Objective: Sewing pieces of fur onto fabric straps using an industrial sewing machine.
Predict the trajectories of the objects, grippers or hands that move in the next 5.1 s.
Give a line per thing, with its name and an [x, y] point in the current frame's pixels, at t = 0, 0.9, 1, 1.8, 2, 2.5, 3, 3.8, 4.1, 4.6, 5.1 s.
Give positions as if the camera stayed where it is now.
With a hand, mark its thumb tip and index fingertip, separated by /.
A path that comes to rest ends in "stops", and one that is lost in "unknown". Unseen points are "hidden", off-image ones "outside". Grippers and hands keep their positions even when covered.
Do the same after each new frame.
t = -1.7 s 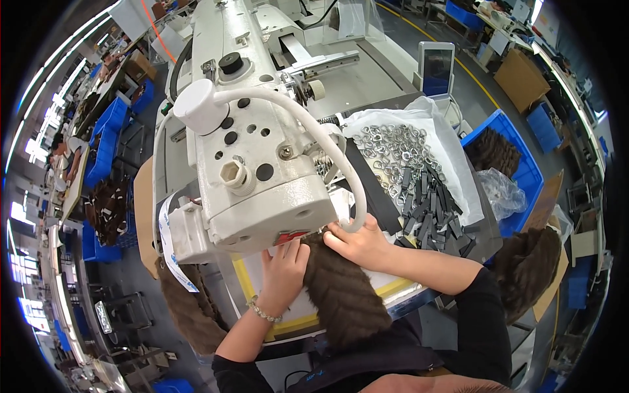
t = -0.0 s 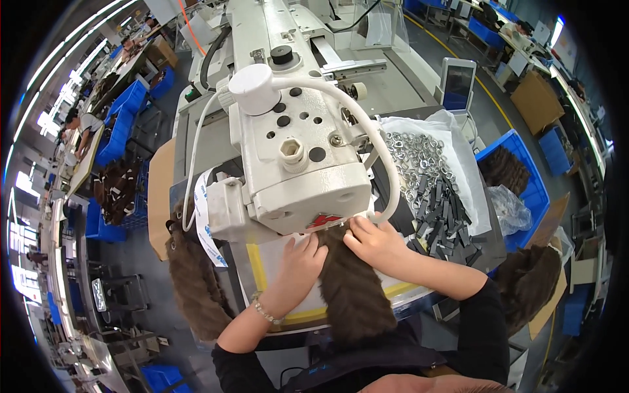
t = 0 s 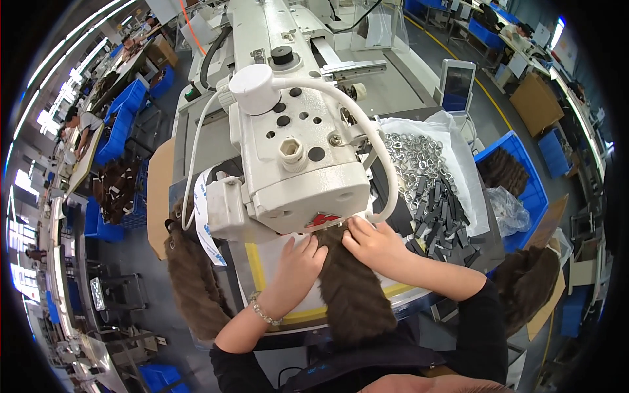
left hand: [315, 258]/[321, 246] [337, 274]/[344, 253] [338, 275]/[344, 253] [336, 273]/[341, 255] [336, 273]/[341, 255] [345, 283]/[349, 271] [341, 293]/[347, 288] [337, 295]/[344, 290] [339, 294]/[342, 292] [337, 294]/[342, 288] [337, 291]/[342, 286]
right hand: [356, 244]/[352, 235] [367, 275]/[351, 263] [367, 275]/[351, 263] [418, 215]/[417, 201] [427, 193]/[420, 183] [372, 264]/[369, 263] [386, 227]/[387, 226] [355, 269]/[344, 261] [353, 272]/[344, 261] [354, 271]/[351, 266] [350, 274]/[347, 268]

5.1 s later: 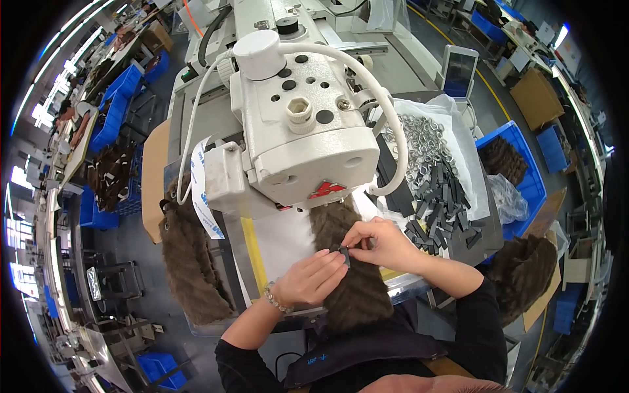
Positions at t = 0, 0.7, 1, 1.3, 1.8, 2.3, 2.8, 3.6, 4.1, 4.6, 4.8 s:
small black fabric tab: [345, 255] [343, 252] [339, 247] [343, 205] [337, 207] hidden hidden hidden hidden hidden hidden
metal D-ring: [344, 248] [338, 240] [338, 239] [340, 202] [332, 208] [333, 208] [333, 208] hidden hidden hidden [335, 208]
left hand: [337, 272]/[342, 267] [335, 262]/[339, 255] [334, 256]/[336, 257] [329, 244]/[333, 239] [332, 237]/[322, 205] [335, 225]/[328, 202] [327, 238]/[326, 210] [333, 225]/[326, 204] [333, 227]/[324, 210] [329, 231]/[327, 204] [330, 229]/[327, 203]
right hand: [351, 255]/[347, 248] [347, 252]/[342, 247] [347, 255]/[343, 249] [347, 214]/[347, 207] [341, 213]/[340, 206] [345, 210]/[346, 203] [341, 211]/[341, 204] [340, 217]/[340, 212] [340, 216]/[343, 213] [341, 209]/[342, 204] [340, 206]/[348, 202]

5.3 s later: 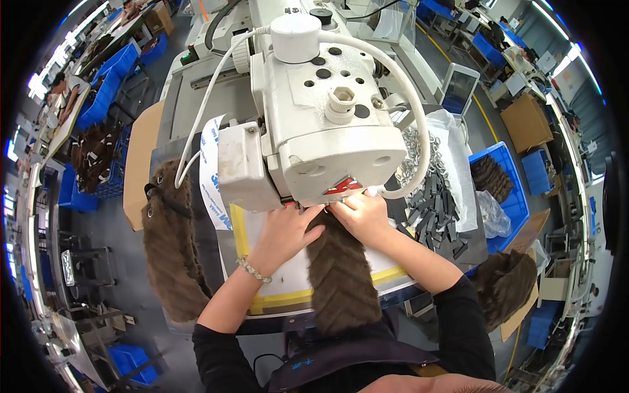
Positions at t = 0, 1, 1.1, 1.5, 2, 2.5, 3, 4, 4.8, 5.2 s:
left hand: [320, 229]/[321, 203] [323, 232]/[321, 204] [323, 233]/[320, 204] [322, 233]/[319, 208] [321, 236]/[320, 207] [321, 232]/[320, 205] [319, 233]/[318, 205] [318, 237]/[310, 197] [316, 246]/[307, 201] [312, 252]/[304, 204]
right hand: [335, 209]/[334, 205] [331, 206]/[337, 202] [331, 207]/[335, 201] [341, 235]/[332, 207] [339, 240]/[329, 206] [338, 239]/[329, 207] [336, 232]/[330, 207] [336, 228]/[330, 203] [337, 237]/[329, 204] [348, 263]/[338, 228]

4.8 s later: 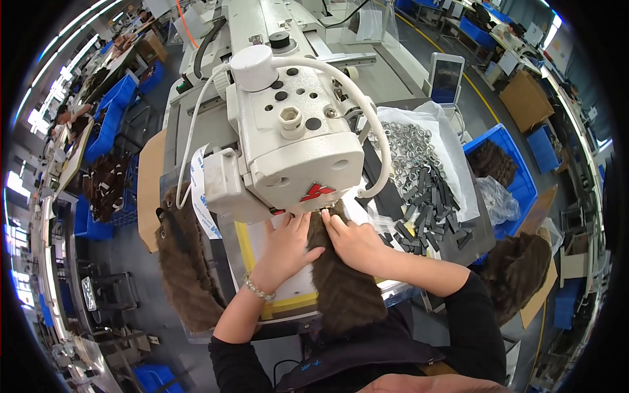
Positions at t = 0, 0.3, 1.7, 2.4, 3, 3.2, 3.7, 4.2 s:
brown fur strip: [344, 270] [344, 269] [342, 295] [353, 298] [356, 307] [357, 308] [352, 306] [353, 303]
small black fabric tab: hidden hidden hidden [350, 271] [345, 275] stops
metal D-ring: hidden [324, 212] [347, 268] [350, 281] [347, 284] stops
black fabric strap: hidden hidden [354, 232] [339, 233] [335, 261] [329, 273] [331, 261] [332, 260]
left hand: [319, 251]/[306, 210] [316, 257]/[303, 213] [329, 282]/[313, 251] [351, 291]/[312, 238] [334, 290]/[299, 241] [330, 299]/[295, 251] [325, 283]/[323, 263] [342, 292]/[329, 269]
right hand: [339, 241]/[327, 210] [350, 264]/[336, 232] [374, 332]/[354, 320] [356, 283]/[363, 276] [365, 278]/[364, 272] [362, 280]/[364, 273] [347, 293]/[354, 280] [355, 287]/[355, 275]

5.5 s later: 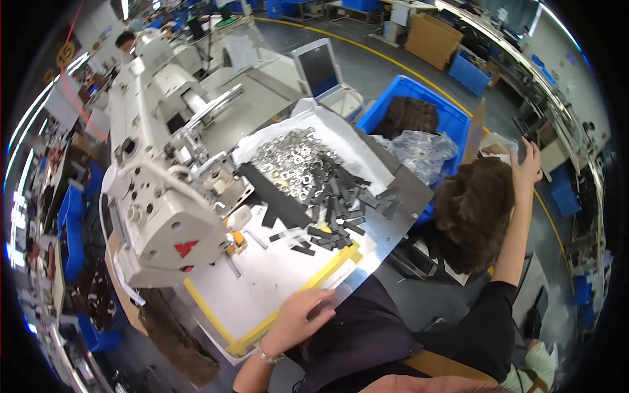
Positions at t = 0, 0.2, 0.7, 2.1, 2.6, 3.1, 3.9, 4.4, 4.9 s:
black fabric strap: hidden hidden [280, 192] [280, 200] [281, 198] [272, 210] [264, 244] [260, 253] [247, 249]
left hand: [335, 315]/[335, 293] [304, 272]/[303, 262] [308, 225]/[306, 218] [290, 229]/[287, 223] [298, 227]/[300, 225] [292, 248]/[294, 240] [276, 283]/[279, 276] [275, 275]/[276, 267] [257, 262]/[256, 257]
right hand: [510, 157]/[522, 145] [434, 155]/[432, 137] [322, 222]/[316, 210] [305, 228]/[295, 205] [286, 178]/[276, 181] [278, 162]/[269, 155] [288, 265]/[270, 261] [277, 252]/[260, 250] [283, 246]/[270, 242]

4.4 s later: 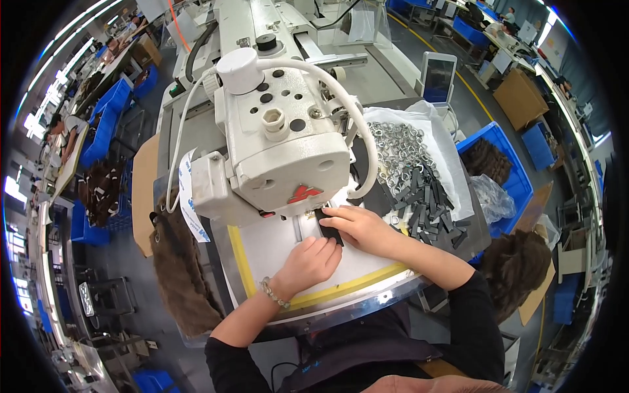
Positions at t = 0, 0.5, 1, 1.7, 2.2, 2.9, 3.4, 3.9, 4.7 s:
black fabric strap: [329, 226] [316, 217] [319, 214] [321, 211] [320, 213] stops
left hand: [329, 254]/[335, 246] [315, 233]/[318, 227] [321, 240]/[326, 223] [320, 240]/[328, 223] [320, 240]/[328, 223] [321, 243]/[330, 226] [340, 345]/[363, 332] [329, 311]/[346, 305] [312, 288]/[333, 271]
right hand: [341, 231]/[326, 223] [353, 228]/[344, 219] [361, 219]/[356, 213] [358, 226]/[354, 218] [358, 225]/[353, 219] [359, 226]/[354, 219] [363, 220]/[360, 215] [506, 119]/[509, 113] [475, 190]/[489, 201]

